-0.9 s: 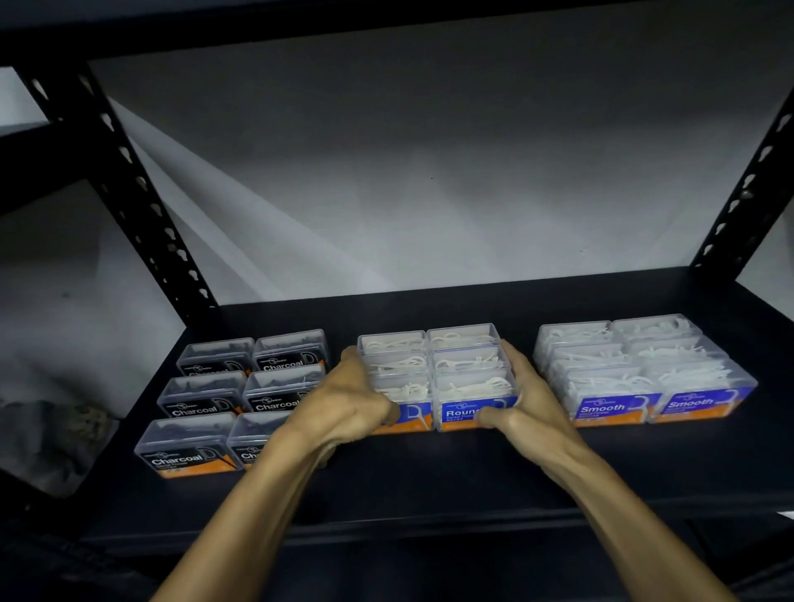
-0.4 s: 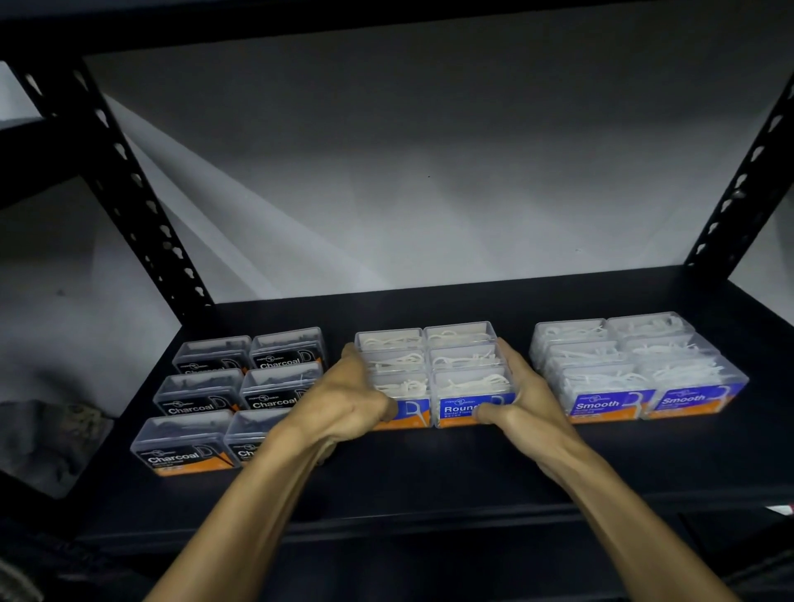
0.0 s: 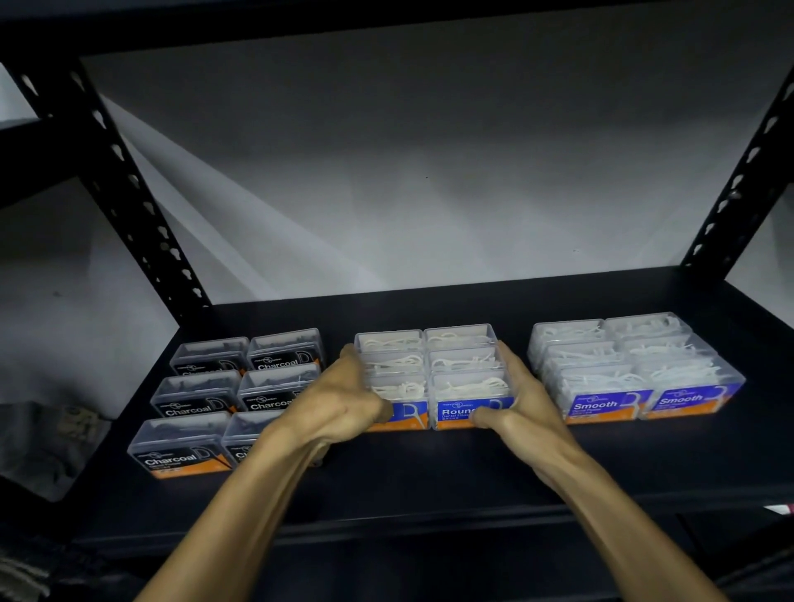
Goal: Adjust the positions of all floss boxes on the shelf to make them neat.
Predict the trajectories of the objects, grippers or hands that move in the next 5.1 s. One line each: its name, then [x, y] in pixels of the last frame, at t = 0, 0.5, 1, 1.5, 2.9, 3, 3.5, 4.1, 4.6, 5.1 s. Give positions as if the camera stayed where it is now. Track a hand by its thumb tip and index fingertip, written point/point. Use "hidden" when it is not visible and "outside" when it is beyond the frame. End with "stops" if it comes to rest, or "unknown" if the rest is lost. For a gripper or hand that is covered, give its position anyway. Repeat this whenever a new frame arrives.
black Charcoal floss box: [208, 355] [208, 355] [208, 355] [208, 355] [182, 356] [177, 357] [7, 378] stops
black Charcoal floss box: [284, 349] [284, 349] [284, 349] [284, 349] [261, 351] [259, 351] [202, 354] stops
black Charcoal floss box: [196, 395] [196, 395] [196, 395] [196, 395] [196, 395] [196, 395] [196, 395] [209, 389] [212, 387] [205, 387]
left hand: [387, 416]/[375, 367] [389, 419]/[379, 368] [387, 416]/[372, 362] [392, 417]/[343, 332] [206, 359]/[237, 332] [206, 359]/[236, 331] [197, 352]/[209, 317] [195, 383]/[213, 347] [198, 380]/[214, 343] [184, 370]/[197, 334]
right hand: [474, 418]/[475, 348] [474, 421]/[477, 347] [473, 424]/[478, 346] [467, 418]/[503, 320] [277, 353]/[286, 325] [278, 353]/[284, 326] [256, 337]/[259, 296] [268, 395]/[267, 356] [264, 385]/[270, 350] [265, 381]/[272, 349]

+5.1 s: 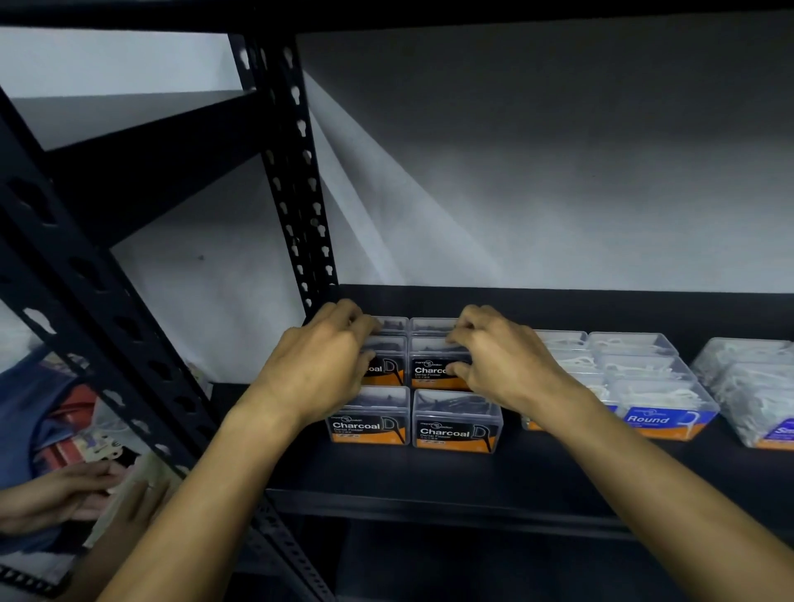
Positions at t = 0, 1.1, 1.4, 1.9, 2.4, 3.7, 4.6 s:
black Charcoal floss box: [383, 361] [371, 345] [371, 345] [371, 345] [371, 345] [373, 341] [372, 350]
black Charcoal floss box: [439, 361] [445, 349] [445, 349] [445, 349] [445, 349] [445, 344] [445, 353]
black Charcoal floss box: [370, 417] [372, 387] [374, 382] [374, 382] [374, 382] [369, 379] [368, 389]
black Charcoal floss box: [457, 421] [444, 403] [443, 391] [441, 385] [444, 384] [444, 383] [445, 394]
left hand: [375, 342]/[382, 308] [364, 430]/[368, 372] [367, 423]/[368, 367] [370, 423]/[366, 361] [361, 393]/[323, 307] [364, 402]/[354, 328] [359, 410]/[348, 334]
right hand: [441, 362]/[442, 332] [454, 436]/[458, 388] [453, 427]/[457, 379] [447, 418]/[457, 365] [438, 403]/[488, 326] [439, 399]/[465, 326] [442, 409]/[476, 336]

